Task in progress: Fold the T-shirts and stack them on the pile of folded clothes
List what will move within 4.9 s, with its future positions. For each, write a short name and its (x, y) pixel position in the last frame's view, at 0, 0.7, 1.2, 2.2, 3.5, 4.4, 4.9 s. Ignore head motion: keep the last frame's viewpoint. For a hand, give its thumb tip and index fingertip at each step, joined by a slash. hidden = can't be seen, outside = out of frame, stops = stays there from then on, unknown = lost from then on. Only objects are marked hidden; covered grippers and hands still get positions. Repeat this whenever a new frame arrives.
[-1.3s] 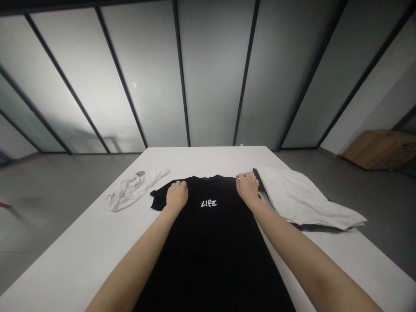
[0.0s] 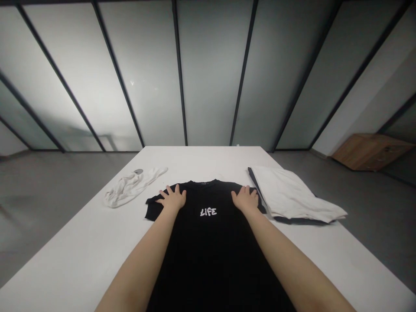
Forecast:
left hand: (184, 191)/(177, 187) (200, 189)/(197, 187) (194, 188)/(189, 180) (202, 194)/(195, 184) (197, 190)/(192, 184) (158, 185)/(151, 182) unknown
right hand: (233, 193)/(243, 187) (205, 192)/(206, 189) (209, 187)/(212, 180) (211, 192)/(216, 183) (221, 185)/(225, 180) (231, 180)/(230, 178) (221, 191)/(220, 190)

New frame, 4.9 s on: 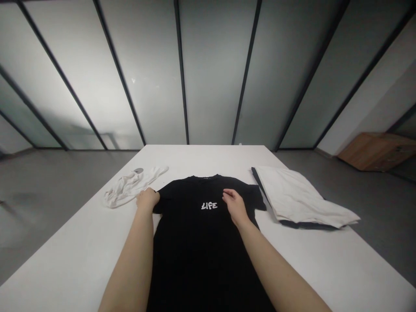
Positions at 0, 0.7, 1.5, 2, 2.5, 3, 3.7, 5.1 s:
right hand: (223, 191)/(222, 191) (230, 189)/(230, 189) (229, 189)/(229, 190) (228, 190)/(228, 191) (227, 191)/(227, 191) (222, 193)/(222, 193) (220, 195)/(219, 195) (237, 193)/(244, 187)

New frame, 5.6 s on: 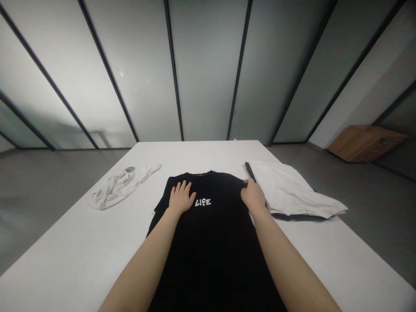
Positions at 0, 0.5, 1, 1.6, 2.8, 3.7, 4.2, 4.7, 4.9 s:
black T-shirt with LIFE print: (208, 240) (208, 241) (206, 240) (206, 238) (205, 234) (199, 235) (203, 234) (204, 238) (206, 239)
right hand: (247, 189)/(245, 182) (242, 181)/(238, 179) (220, 194)/(223, 187) (233, 191)/(227, 182) (241, 193)/(237, 187) (220, 202)/(230, 192) (217, 202)/(222, 190) stops

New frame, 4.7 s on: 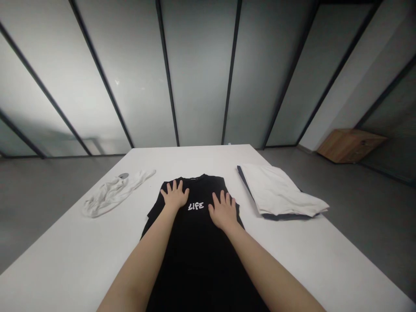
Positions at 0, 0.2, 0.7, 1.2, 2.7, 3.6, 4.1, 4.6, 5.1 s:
black T-shirt with LIFE print: (198, 242) (200, 243) (200, 245) (202, 247) (198, 234) stops
left hand: (187, 188)/(181, 181) (187, 188)/(180, 181) (168, 187)/(167, 184) (160, 192)/(158, 195) (173, 182)/(170, 180) (194, 195)/(192, 185) (189, 193)/(189, 188) (213, 228)/(209, 207) (197, 232)/(195, 213)
right hand: (210, 204)/(214, 193) (210, 204)/(214, 193) (210, 204)/(214, 193) (230, 193)/(230, 190) (216, 183)/(222, 180) (215, 174)/(214, 171) (221, 205)/(225, 192) (230, 242)/(233, 216) (223, 266)/(214, 226)

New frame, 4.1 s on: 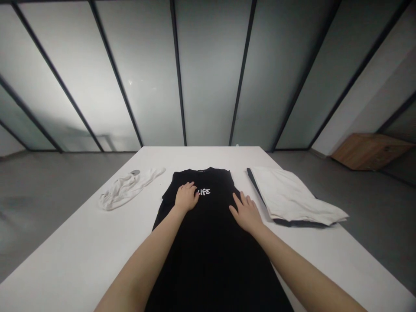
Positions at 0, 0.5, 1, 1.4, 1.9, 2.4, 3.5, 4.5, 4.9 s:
left hand: (198, 193)/(198, 188) (222, 229)/(218, 209) (206, 233)/(204, 214) (207, 298)/(216, 247) (193, 219)/(190, 207) (194, 210)/(186, 197) (170, 193)/(164, 192) (169, 192)/(165, 196) (170, 190)/(169, 191)
right hand: (231, 207)/(234, 195) (239, 245)/(242, 219) (232, 269)/(223, 228) (235, 270)/(225, 225) (228, 244)/(223, 228) (225, 251)/(221, 225) (236, 211)/(235, 204) (241, 208)/(237, 204) (240, 207)/(233, 199)

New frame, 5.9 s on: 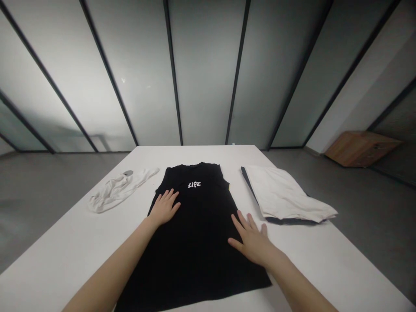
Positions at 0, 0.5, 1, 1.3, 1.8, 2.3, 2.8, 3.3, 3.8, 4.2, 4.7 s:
black T-shirt with LIFE print: (195, 228) (194, 228) (193, 225) (191, 226) (188, 229) (187, 229) (184, 228) (185, 229) stops
left hand: (179, 204)/(179, 194) (228, 204)/(226, 204) (232, 186)/(224, 181) (225, 183)/(224, 183) (199, 180)/(197, 178) (194, 181)/(198, 179) (202, 188)/(202, 188) (198, 202)/(199, 192) (195, 200)/(198, 189) (200, 202)/(201, 190) (195, 201)/(195, 194)
right hand: (230, 237)/(230, 217) (239, 226)/(239, 212) (237, 229)/(240, 233) (232, 239)/(228, 229) (219, 263)/(205, 241) (207, 289)/(198, 275) (208, 268)/(198, 247) (208, 294)/(195, 253) (212, 270)/(209, 275) (209, 287)/(197, 247) (209, 284)/(197, 248)

